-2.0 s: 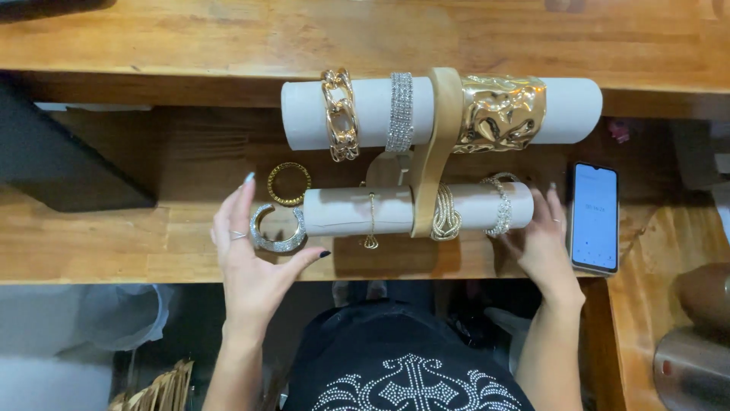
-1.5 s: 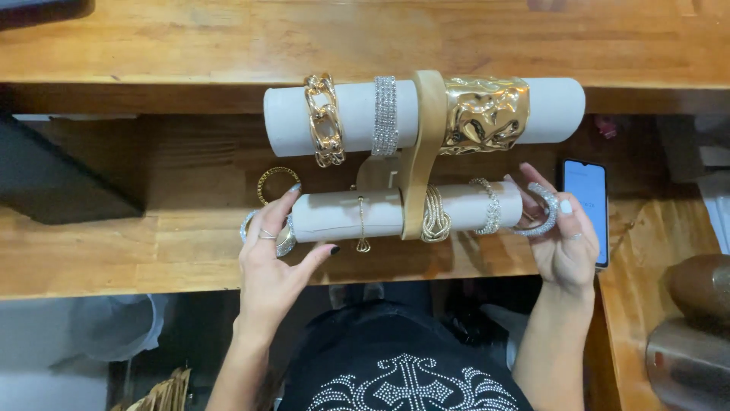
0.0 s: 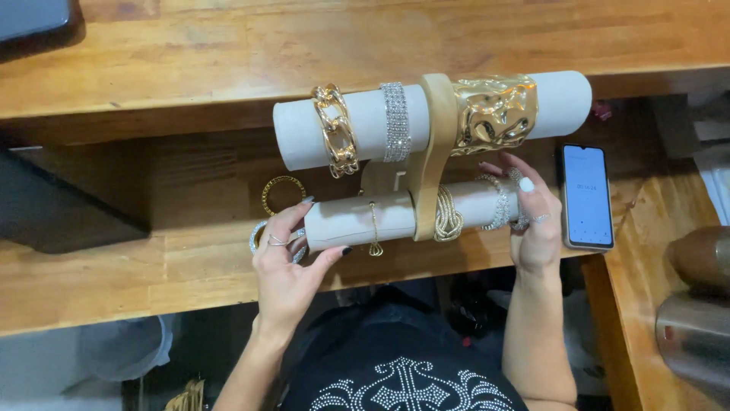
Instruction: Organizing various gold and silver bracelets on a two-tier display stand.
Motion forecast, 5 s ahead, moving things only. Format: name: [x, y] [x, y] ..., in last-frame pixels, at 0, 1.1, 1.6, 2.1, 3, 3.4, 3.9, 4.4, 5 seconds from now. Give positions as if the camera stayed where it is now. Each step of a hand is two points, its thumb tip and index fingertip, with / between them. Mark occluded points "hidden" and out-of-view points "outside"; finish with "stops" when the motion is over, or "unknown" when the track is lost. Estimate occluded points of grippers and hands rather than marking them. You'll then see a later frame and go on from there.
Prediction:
thick silver rhinestone open cuff: [275, 242] [275, 242] [275, 242] [282, 239] [315, 230] [316, 232] [335, 231] stops
left hand: [345, 249]/[308, 206] [344, 253]/[303, 197] [307, 245]/[257, 196] [283, 258]/[276, 254] [334, 255]/[303, 202] [341, 250]/[312, 196] [369, 239]/[325, 192] [361, 235]/[320, 189] [314, 271]/[291, 190]
right hand: [522, 186]/[502, 157] [579, 192]/[537, 143] [621, 257]/[619, 205] [542, 260]/[594, 172] [442, 239]/[446, 196] [478, 228]/[489, 169] [498, 211]/[504, 157] [522, 193]/[509, 155] [554, 210]/[557, 146]

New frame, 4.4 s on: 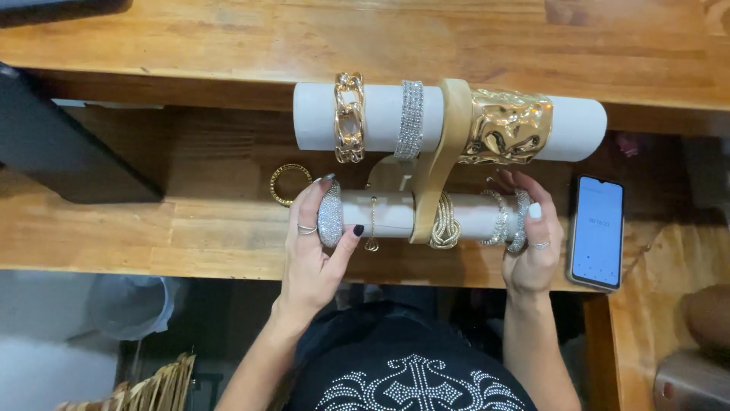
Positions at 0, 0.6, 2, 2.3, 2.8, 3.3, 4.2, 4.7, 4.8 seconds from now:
gold beaded bracelet: [291, 184] [291, 184] [545, 263] [637, 114] [586, 109] [580, 133] [561, 122] stops
left hand: [359, 227]/[327, 176] [303, 249]/[298, 171] [370, 297]/[321, 189] [324, 162]/[263, 77] [326, 162]/[302, 91] [324, 160]/[310, 97] [281, 208]/[216, 110] [340, 242]/[348, 217] [326, 228]/[352, 217]
right hand: [527, 211]/[520, 172] [556, 231]/[570, 169] [610, 297]/[588, 268] [664, 130]/[674, 123] [578, 150]/[627, 92] [567, 177]/[597, 89] [635, 211]/[689, 140] [451, 262]/[475, 217] [449, 252]/[466, 209]

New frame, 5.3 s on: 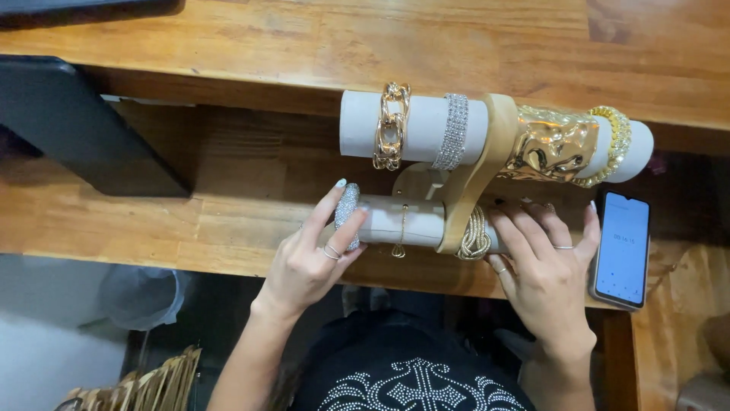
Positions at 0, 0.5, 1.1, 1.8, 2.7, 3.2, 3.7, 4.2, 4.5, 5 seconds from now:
thick silver rhinestone open cuff: [348, 213] [309, 211] [307, 207] [316, 207] stops
slim silver rhinestone open cuff: [556, 230] [556, 230] [561, 232] [564, 235] [535, 255] stops
thin gold charm bangle: [403, 228] [403, 228] [403, 228] hidden hidden [329, 231] [267, 197] stops
narrow silver crystal bracelet: [535, 230] [535, 230] [535, 230] [535, 230] [535, 230] [532, 239] [527, 239] [531, 242] [544, 239] [556, 238]
left hand: [356, 235]/[362, 213] [331, 234]/[309, 192] [319, 226]/[289, 188] [411, 250]/[414, 216] [403, 244]/[408, 207] [356, 245]/[324, 195] [275, 199]/[244, 180] [283, 222]/[238, 184] [393, 256]/[373, 195] [381, 246]/[371, 205]
right hand: [494, 252]/[495, 217] [495, 251]/[496, 214] [490, 252]/[502, 214] [540, 266]/[561, 201] [577, 239]/[599, 209] [499, 251]/[519, 205] [505, 255]/[522, 206] [503, 258]/[523, 213] [510, 257]/[531, 214] [525, 262]/[552, 209]

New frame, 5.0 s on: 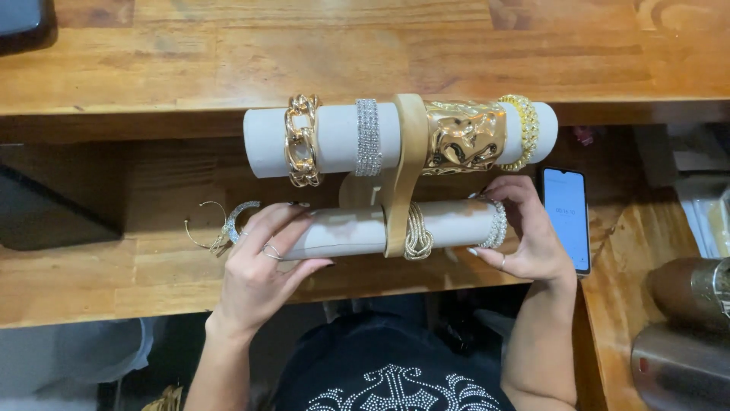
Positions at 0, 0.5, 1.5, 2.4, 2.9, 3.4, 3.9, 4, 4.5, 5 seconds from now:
gold beaded bracelet: [524, 132] [524, 132] [522, 137] [528, 136] [532, 144] [531, 134] [536, 135] [551, 134] [522, 185] [487, 196]
gold chain-link bracelet: [302, 140] [302, 140] [304, 152] [232, 139] [199, 201] [203, 222] [176, 229] stops
left hand: [330, 258]/[310, 218] [328, 260]/[307, 218] [330, 184]/[316, 98] [266, 175]/[242, 103] [229, 222]/[177, 172] [219, 227]/[171, 209] [317, 166]/[262, 93] [308, 152]/[283, 89] [297, 177]/[234, 102] [336, 261]/[303, 230]
right hand: [475, 249]/[492, 194] [483, 241]/[489, 197] [487, 155]/[508, 93] [510, 157]/[508, 94] [506, 154]/[519, 92] [502, 161]/[534, 88] [501, 163]/[535, 91] [511, 163]/[549, 90] [505, 196]/[547, 164] [518, 223]/[529, 184]

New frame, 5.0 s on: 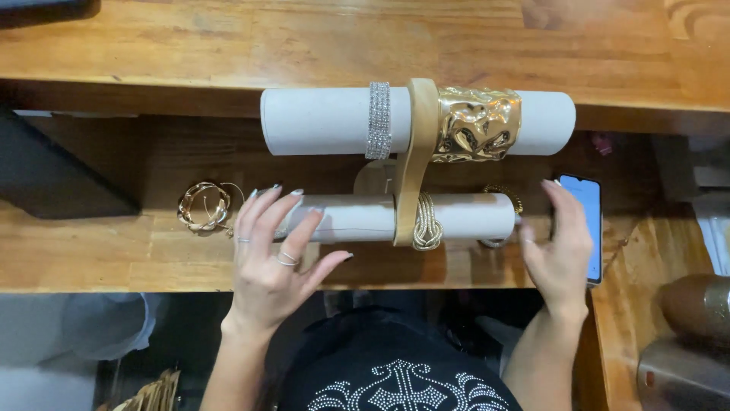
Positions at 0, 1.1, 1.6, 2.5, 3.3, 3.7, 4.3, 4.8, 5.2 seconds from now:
gold rope knot bracelet: [427, 224] [526, 218] hidden hidden hidden hidden hidden hidden hidden
wide silver rhinestone band: [379, 120] [379, 120] [379, 120] [340, 134] [256, 213] [267, 211] stops
wide hammered gold cuff: [478, 123] [478, 123] [478, 123] [494, 128] [489, 125] [487, 125] [540, 124] [621, 178] [539, 225]
left hand: [348, 248]/[318, 215] [314, 237]/[293, 198] [317, 237]/[288, 194] [356, 160]/[349, 82] [276, 229]/[245, 188] [295, 222]/[251, 169] [307, 147]/[312, 99] [300, 181]/[247, 102] [299, 245]/[282, 196]
right hand: [529, 226]/[543, 188] [493, 243]/[523, 192] [495, 234]/[509, 197] [488, 168]/[502, 89] [483, 162]/[505, 88] [468, 165]/[502, 83] [513, 158]/[544, 88] [581, 206]/[664, 156] [515, 253]/[539, 200]

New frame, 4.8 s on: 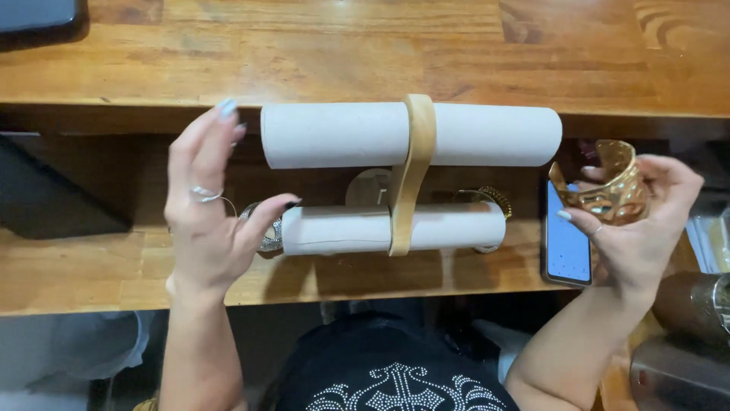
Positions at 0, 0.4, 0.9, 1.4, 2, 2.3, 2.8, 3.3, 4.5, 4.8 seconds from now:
wide silver rhinestone band: [268, 232] [268, 232] [268, 232] [268, 232] [268, 232] [268, 232] [249, 229] [229, 210] [274, 236] [281, 240]
wide hammered gold cuff: [600, 185] [525, 231] [524, 237] [515, 231] [448, 234] [433, 232] [441, 226] stops
left hand: [288, 197]/[232, 122] [290, 258]/[272, 209] [299, 255]/[276, 208] [298, 260]/[276, 212] [310, 259]/[288, 211] [307, 256]/[288, 208] [278, 257]/[267, 240] [246, 228]/[243, 222] [308, 260]/[289, 208] [307, 257]/[296, 199]
right hand: [565, 212]/[640, 162] [504, 259]/[525, 206] [499, 264]/[526, 210] [491, 259]/[525, 200] [427, 260]/[445, 205] [419, 260]/[439, 205] [454, 269]/[473, 243] [455, 262]/[472, 241] [463, 240]/[490, 210] [462, 243]/[491, 210]

